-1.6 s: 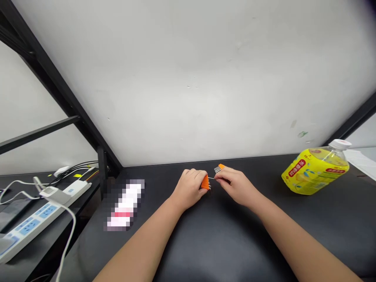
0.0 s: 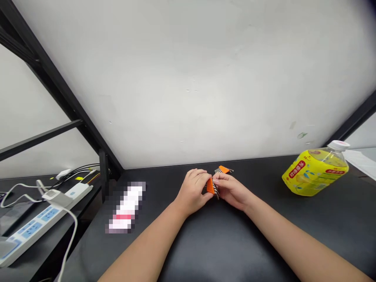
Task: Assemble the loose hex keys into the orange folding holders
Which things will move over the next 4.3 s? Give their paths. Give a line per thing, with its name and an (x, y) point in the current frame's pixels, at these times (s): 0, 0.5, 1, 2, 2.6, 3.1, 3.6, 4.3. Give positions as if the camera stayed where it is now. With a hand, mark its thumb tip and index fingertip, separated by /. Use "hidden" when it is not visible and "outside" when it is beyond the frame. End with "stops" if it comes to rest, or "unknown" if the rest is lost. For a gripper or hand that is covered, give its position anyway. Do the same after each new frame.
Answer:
orange hex key holder: (210, 186) (210, 187) (206, 185) (189, 173) stops
orange hex key holder: (223, 169) (223, 169) (223, 169) (212, 180) (207, 185) (201, 180) (204, 180) (199, 176)
large silver hex key: hidden hidden hidden hidden hidden hidden (212, 181) (222, 175)
left hand: (210, 190)/(214, 181) (212, 190)/(211, 183) (207, 190)/(207, 179) (213, 192)/(209, 183) (207, 192)/(204, 184) (199, 183)/(202, 173) (203, 183)/(204, 172) (199, 181)/(199, 171)
right hand: (214, 181)/(217, 184) (210, 179)/(216, 191) (211, 178)/(217, 188) (218, 180)/(215, 183) (215, 193)/(213, 190) (221, 186)/(218, 185) (216, 183)/(215, 181) (231, 178)/(228, 178)

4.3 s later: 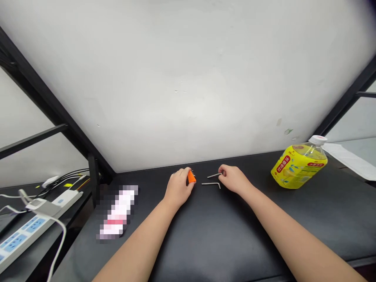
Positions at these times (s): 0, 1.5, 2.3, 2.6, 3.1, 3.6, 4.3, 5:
orange hex key holder: (191, 177) (193, 179) (199, 182) (193, 180) (193, 179) (200, 182) (194, 180) (199, 182)
large silver hex key: (214, 175) (206, 191) stops
silver hex key: hidden hidden (204, 180) (206, 176) (208, 188) stops
thin silver hex key: hidden hidden hidden hidden hidden (204, 179) (212, 183) hidden
left hand: (192, 181)/(192, 172) (195, 182)/(195, 173) (199, 186)/(202, 175) (194, 183)/(196, 173) (195, 182)/(195, 173) (200, 187)/(203, 176) (195, 183)/(195, 173) (200, 185)/(200, 174)
right hand: (223, 177)/(220, 177) (219, 185)/(216, 188) (205, 181)/(204, 183) (215, 180)/(210, 177) (215, 191)/(215, 191) (207, 181)/(206, 182) (221, 183)/(217, 183) (211, 178)/(208, 178)

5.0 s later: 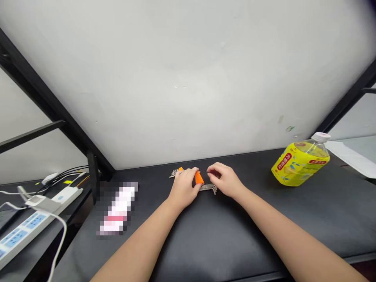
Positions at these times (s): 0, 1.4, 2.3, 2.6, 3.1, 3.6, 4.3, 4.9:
largest silver hex key: (206, 190) (206, 190) (206, 190) (206, 190) (204, 191) (206, 179) (207, 181) hidden
smallest silver hex key: hidden (205, 172) (215, 181) hidden hidden hidden hidden hidden
right hand: (211, 175)/(208, 175) (212, 174)/(206, 174) (221, 182)/(217, 183) (220, 182)/(215, 186) (215, 191)/(214, 194) (216, 179)/(216, 181) (214, 180)/(214, 182) (217, 186)/(214, 189)

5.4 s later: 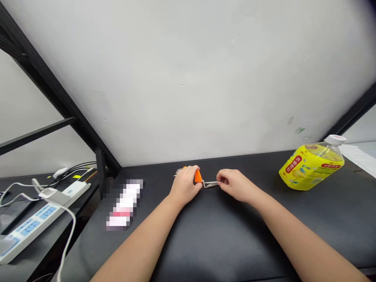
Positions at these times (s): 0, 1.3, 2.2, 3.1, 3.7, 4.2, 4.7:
orange hex key holder: (198, 176) (201, 180) (201, 178) (203, 181) (204, 181) (201, 179) (201, 179)
left hand: (197, 181)/(199, 172) (202, 184)/(205, 177) (201, 183)/(203, 173) (201, 184)/(205, 176) (202, 183)/(207, 175) (198, 181)/(203, 171) (198, 181)/(203, 172)
right hand: (222, 183)/(220, 185) (205, 180)/(206, 182) (221, 186)/(219, 190) (216, 182)/(214, 184) (209, 181)/(212, 184) (222, 185)/(219, 188) (225, 192)/(223, 193)

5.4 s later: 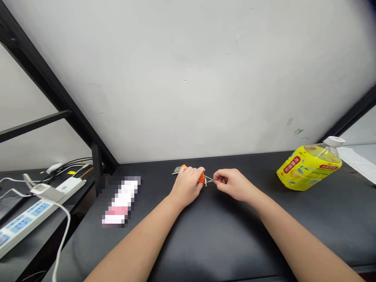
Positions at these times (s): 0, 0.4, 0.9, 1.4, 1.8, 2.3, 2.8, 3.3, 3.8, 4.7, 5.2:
right hand: (219, 184)/(217, 186) (211, 177)/(214, 180) (207, 177)/(210, 181) (221, 182)/(218, 186) (222, 183)/(221, 188) (217, 183)/(216, 184) (213, 178)/(215, 181) (208, 173)/(210, 179) (205, 175)/(208, 183) (220, 179)/(216, 182) (219, 178)/(216, 183)

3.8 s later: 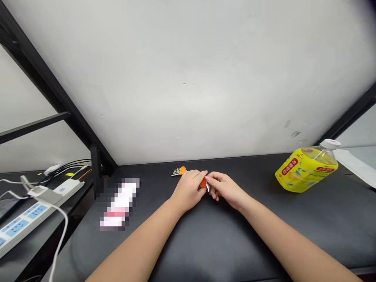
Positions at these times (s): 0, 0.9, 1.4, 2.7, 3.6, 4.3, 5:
left hand: (203, 186)/(209, 174) (196, 184)/(205, 174) (196, 183)/(206, 172) (200, 183)/(208, 176) (202, 184)/(209, 173) (200, 183)/(209, 173) (197, 184)/(206, 172)
right hand: (205, 177)/(208, 185) (219, 181)/(216, 184) (218, 180)/(216, 184) (210, 180)/(213, 181) (205, 176)/(211, 180) (209, 176)/(216, 183) (218, 187)/(218, 187)

